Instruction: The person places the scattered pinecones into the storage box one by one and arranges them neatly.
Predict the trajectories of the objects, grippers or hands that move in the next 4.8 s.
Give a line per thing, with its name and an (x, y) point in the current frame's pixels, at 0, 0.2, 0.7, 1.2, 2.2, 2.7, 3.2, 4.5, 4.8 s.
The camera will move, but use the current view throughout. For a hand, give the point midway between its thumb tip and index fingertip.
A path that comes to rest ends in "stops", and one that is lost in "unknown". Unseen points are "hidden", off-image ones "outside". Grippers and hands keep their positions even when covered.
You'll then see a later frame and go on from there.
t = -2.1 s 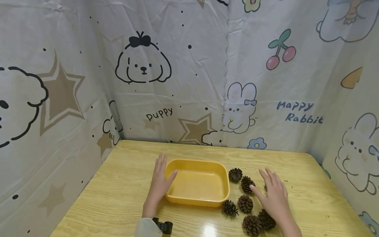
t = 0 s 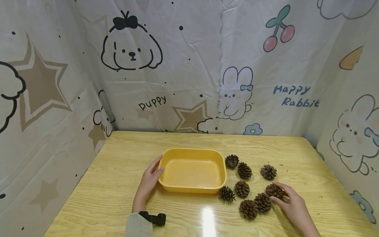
brown pinecone: (274, 192) (275, 192) (276, 188) (275, 185) (256, 175) (242, 171) (228, 169) (200, 165) (194, 165)
right hand: (268, 187) (269, 188) (270, 183) (269, 180) (250, 170) (238, 168) (224, 166) (197, 162) (190, 162)

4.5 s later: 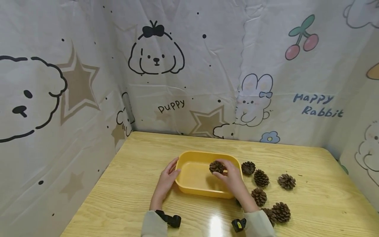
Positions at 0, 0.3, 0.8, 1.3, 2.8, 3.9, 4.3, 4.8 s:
brown pinecone: (217, 168) (211, 168) (203, 167) (196, 167) (191, 168) stops
right hand: (213, 165) (207, 165) (199, 164) (192, 164) (188, 166) (198, 163) (206, 164) (221, 168)

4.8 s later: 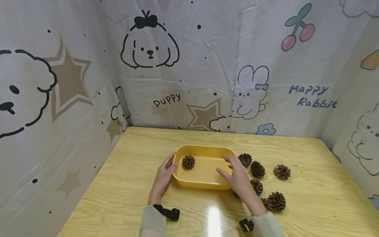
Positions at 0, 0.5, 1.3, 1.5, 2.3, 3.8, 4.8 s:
brown pinecone: (277, 201) (277, 201) (277, 201) (277, 201) (277, 199) (280, 192) (264, 180)
right hand: (218, 162) (236, 166) (266, 176) (271, 178) (273, 191) (278, 186) (262, 177)

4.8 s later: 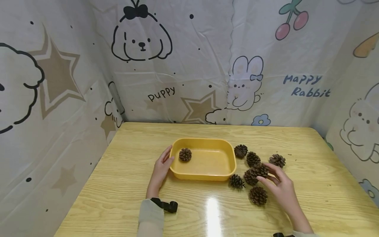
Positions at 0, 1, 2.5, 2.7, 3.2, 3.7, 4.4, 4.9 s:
brown pinecone: (259, 171) (233, 162) (205, 153) (204, 153) (200, 153) stops
right hand: (257, 168) (232, 159) (203, 151) (201, 150) (197, 150) stops

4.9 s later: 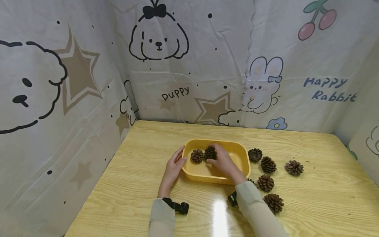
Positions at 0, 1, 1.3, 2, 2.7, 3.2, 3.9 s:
right hand: (207, 152) (217, 149) (223, 151) (263, 168) (275, 186) (272, 194) (269, 197)

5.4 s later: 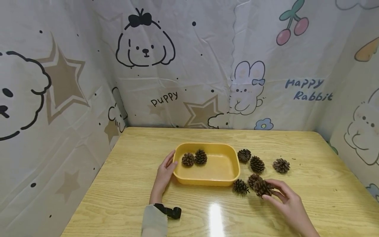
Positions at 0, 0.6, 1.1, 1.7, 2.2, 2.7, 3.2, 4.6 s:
brown pinecone: (263, 188) (249, 176) (237, 167) (227, 163) (221, 160) (218, 158) (214, 157) (212, 157)
right hand: (261, 185) (247, 173) (235, 164) (225, 161) (219, 158) (215, 155) (211, 155) (207, 156)

